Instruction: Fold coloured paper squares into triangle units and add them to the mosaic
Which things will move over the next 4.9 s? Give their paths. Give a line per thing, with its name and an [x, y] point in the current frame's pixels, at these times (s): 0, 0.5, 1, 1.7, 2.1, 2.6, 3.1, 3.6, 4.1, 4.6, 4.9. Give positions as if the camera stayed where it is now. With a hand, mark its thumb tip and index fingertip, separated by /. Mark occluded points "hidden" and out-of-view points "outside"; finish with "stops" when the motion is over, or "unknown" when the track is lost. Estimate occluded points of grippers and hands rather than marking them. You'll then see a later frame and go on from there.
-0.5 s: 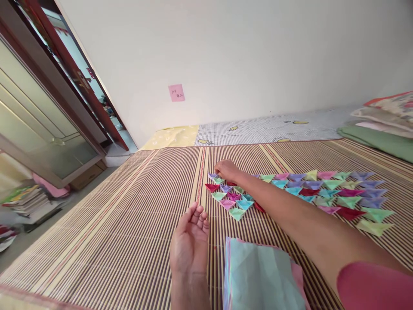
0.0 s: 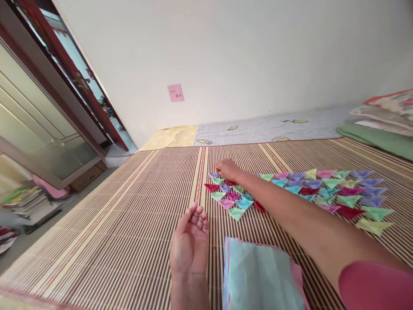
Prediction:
light blue paper square: [262, 276] [262, 276] [262, 276] [262, 276] [251, 285] [261, 240] [246, 212] [252, 223] [267, 250] [269, 237] [281, 242]
left hand: [192, 210]/[194, 204] [192, 210]/[195, 205] [186, 210]/[187, 205] [196, 209]/[197, 205] [196, 209]/[197, 205] [194, 201]/[203, 202] [223, 210]/[220, 212] [226, 212]/[219, 221] [228, 221]/[224, 224] [272, 229]/[266, 219] [273, 226]/[263, 214]

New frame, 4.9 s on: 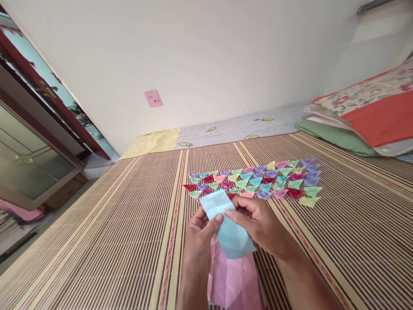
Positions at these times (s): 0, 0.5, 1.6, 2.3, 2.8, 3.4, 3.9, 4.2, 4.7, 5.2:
light blue paper square: [226, 225] [222, 228] [209, 209] [203, 214] [198, 216] [210, 204] [206, 204] [202, 205] [194, 203] [196, 198]
left hand: [223, 214]/[221, 206] [207, 210]/[208, 215] [213, 207]/[201, 194] [214, 206]/[198, 194] [212, 208]/[203, 202] [179, 206]/[183, 205] [212, 208]/[210, 211] [207, 208]/[207, 218] [199, 208]/[195, 206] [200, 207]/[200, 200]
right hand: [224, 209]/[237, 222] [226, 219]/[233, 226] [223, 206]/[228, 209] [225, 202]/[238, 220] [213, 209]/[222, 221] [225, 201]/[225, 206] [221, 202]/[226, 212] [224, 200]/[233, 213] [233, 204]/[220, 191] [220, 204]/[219, 213]

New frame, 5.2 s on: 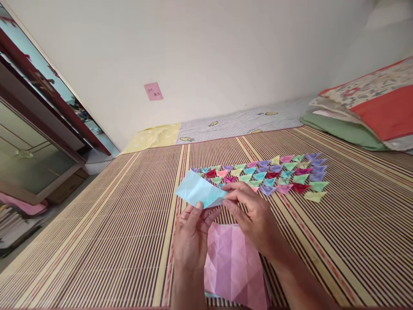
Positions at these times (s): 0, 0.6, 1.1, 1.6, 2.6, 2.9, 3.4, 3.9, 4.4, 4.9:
light blue paper square: [200, 191] [206, 194] [207, 195] [197, 199] [215, 195] [229, 206] [228, 204] [219, 198] [212, 196] [220, 198]
left hand: [204, 201]/[204, 194] [217, 202]/[211, 195] [220, 201]/[213, 197] [204, 204]/[197, 198] [224, 204]/[220, 198] [233, 212]/[232, 208] [225, 208]/[226, 216] [210, 207]/[211, 206] [210, 209]/[211, 208] [217, 211]/[222, 205]
right hand: [226, 198]/[224, 207] [228, 197]/[232, 208] [228, 196]/[233, 209] [228, 196]/[230, 196] [227, 200]/[235, 211] [232, 196]/[241, 208] [237, 192]/[243, 203] [234, 205]/[235, 208] [227, 201]/[235, 212] [224, 200]/[225, 205]

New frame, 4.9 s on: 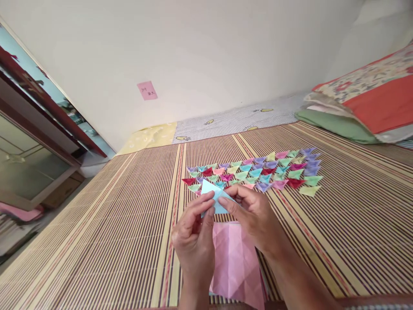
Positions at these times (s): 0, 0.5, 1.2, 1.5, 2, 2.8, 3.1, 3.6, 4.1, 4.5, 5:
light blue paper square: [215, 197] [213, 204] [212, 207] [213, 207] [203, 203] [210, 210] [211, 211] [215, 214] [217, 219] [219, 217] [215, 220]
left hand: [212, 210]/[216, 204] [217, 207]/[216, 201] [219, 207]/[217, 202] [222, 206]/[221, 206] [208, 202]/[204, 201] [218, 207]/[222, 205] [215, 211]/[222, 207] [220, 215]/[230, 213] [222, 223]/[232, 218] [225, 221]/[232, 223] [225, 225]/[225, 230]
right hand: [218, 199]/[219, 204] [220, 202]/[225, 212] [222, 194]/[224, 201] [232, 184]/[226, 193] [209, 208]/[220, 225] [227, 198]/[223, 201] [227, 204]/[222, 210] [219, 212]/[214, 213] [220, 208]/[216, 211] [223, 215]/[213, 215] [227, 212]/[220, 226]

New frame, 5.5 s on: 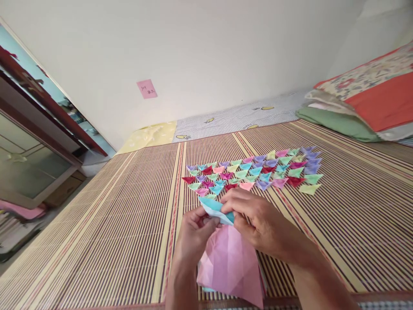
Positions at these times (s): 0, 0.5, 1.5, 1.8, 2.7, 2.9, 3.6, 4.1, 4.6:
light blue paper square: [217, 211] [219, 207] [213, 213] [211, 212] [213, 202] [212, 203] [218, 216] [219, 217] [207, 208]
left hand: [225, 218]/[222, 219] [214, 211]/[210, 201] [213, 207]/[208, 191] [213, 207]/[206, 194] [214, 212]/[209, 188] [210, 203]/[199, 188] [207, 203]/[208, 207] [215, 203]/[213, 214] [198, 199]/[198, 207]
right hand: [236, 211]/[223, 222] [228, 214]/[225, 224] [217, 202]/[213, 213] [221, 200]/[220, 205] [218, 196]/[216, 189] [218, 196]/[216, 194] [213, 204]/[216, 211] [215, 196]/[225, 212] [211, 207]/[224, 214]

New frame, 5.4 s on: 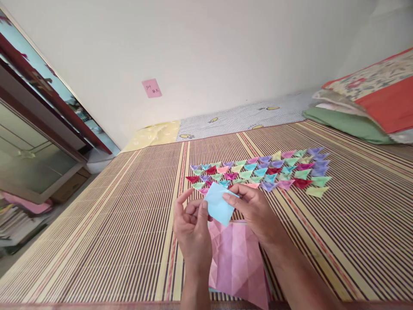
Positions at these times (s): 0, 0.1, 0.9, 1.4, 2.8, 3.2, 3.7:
light blue paper square: [220, 203] [220, 202] [211, 211] [212, 216] [219, 221] [215, 218] [219, 222]
left hand: [206, 199]/[193, 191] [206, 201]/[201, 195] [203, 203]/[207, 202] [208, 203]/[211, 208] [213, 209]/[215, 217] [219, 210]/[215, 217] [226, 215]/[220, 222]
right hand: [221, 193]/[228, 203] [223, 193]/[227, 203] [221, 209]/[216, 202] [219, 211]/[218, 214] [220, 204]/[225, 216] [221, 207]/[224, 208] [224, 208]/[227, 211]

